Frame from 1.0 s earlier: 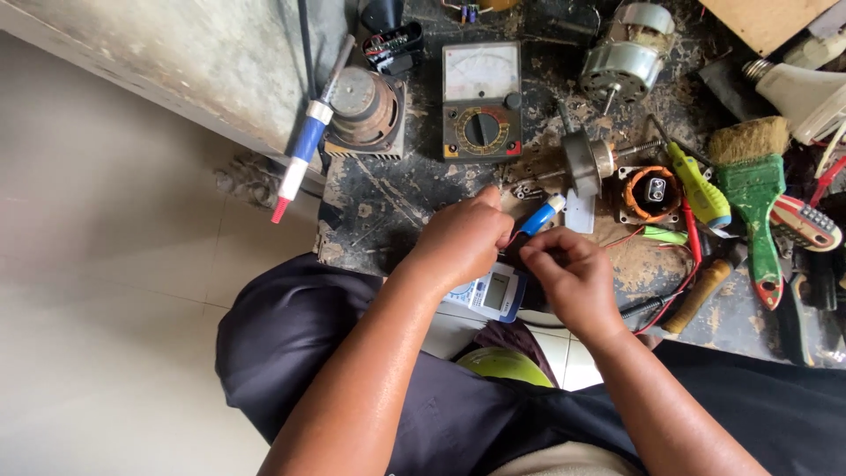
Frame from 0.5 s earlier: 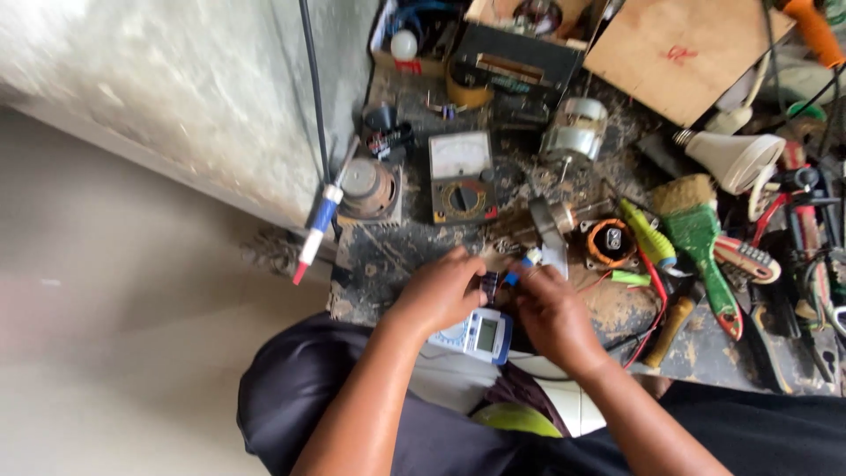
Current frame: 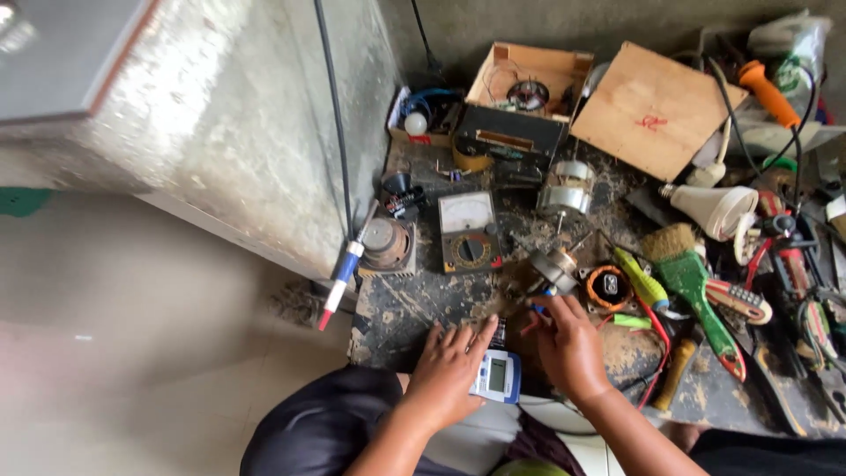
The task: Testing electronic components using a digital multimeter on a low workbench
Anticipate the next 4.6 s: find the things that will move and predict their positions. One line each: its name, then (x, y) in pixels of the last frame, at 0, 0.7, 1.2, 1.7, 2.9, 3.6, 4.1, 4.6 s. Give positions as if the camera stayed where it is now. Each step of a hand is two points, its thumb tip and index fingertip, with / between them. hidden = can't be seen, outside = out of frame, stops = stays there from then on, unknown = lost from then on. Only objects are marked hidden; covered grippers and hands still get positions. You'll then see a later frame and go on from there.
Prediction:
blue digital multimeter: (481, 373) (459, 328) (491, 330) (526, 328) (545, 344) (545, 354) (538, 354) (488, 322)
9-volt battery: (498, 332) (486, 303) (543, 323) (572, 318) (553, 323) (553, 326) (549, 329) (490, 290)
left hand: (481, 402)/(490, 313) (464, 344)/(479, 307) (468, 326)/(510, 311) (510, 322)/(542, 313) (535, 340)/(557, 302) (542, 327)/(553, 310) (543, 327)/(545, 316) (493, 288)/(485, 279)
right hand: (538, 325)/(535, 305) (573, 344)/(565, 311) (542, 350)/(543, 302) (594, 327)/(577, 319) (549, 338)/(572, 325) (552, 337)/(565, 304) (553, 336)/(565, 307) (620, 315)/(627, 293)

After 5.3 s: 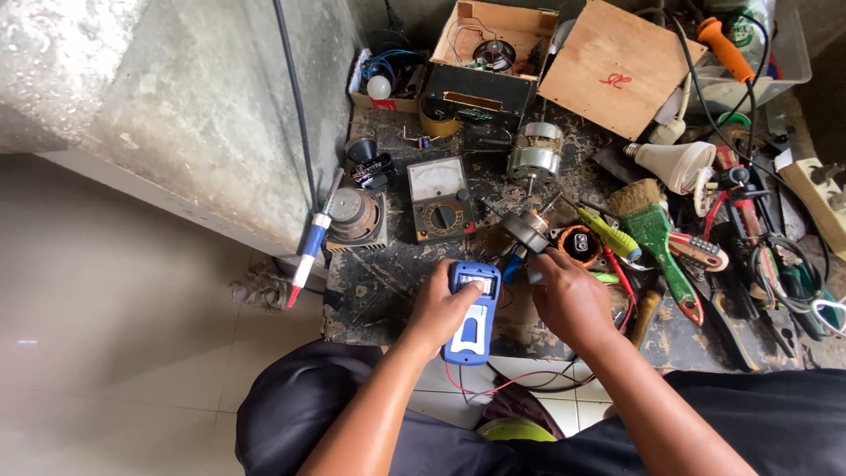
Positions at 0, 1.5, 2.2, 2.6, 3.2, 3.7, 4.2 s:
blue digital multimeter: (471, 313) (487, 308) (484, 313) (491, 309) (469, 324) (458, 325) (452, 326)
gray battery cover: (535, 271) (499, 273) (499, 280) (501, 287) (482, 294) (474, 299) (468, 300)
left hand: (487, 289)/(475, 273) (473, 267)/(478, 245) (486, 273)/(479, 241) (496, 274)/(500, 256) (492, 289)/(481, 280) (482, 287)/(469, 285) (476, 288)/(459, 280)
right hand: (541, 293)/(536, 267) (495, 282)/(508, 258) (496, 291)/(499, 270) (511, 291)/(511, 263) (486, 301)/(489, 283) (528, 340)/(519, 320) (669, 360)/(663, 334)

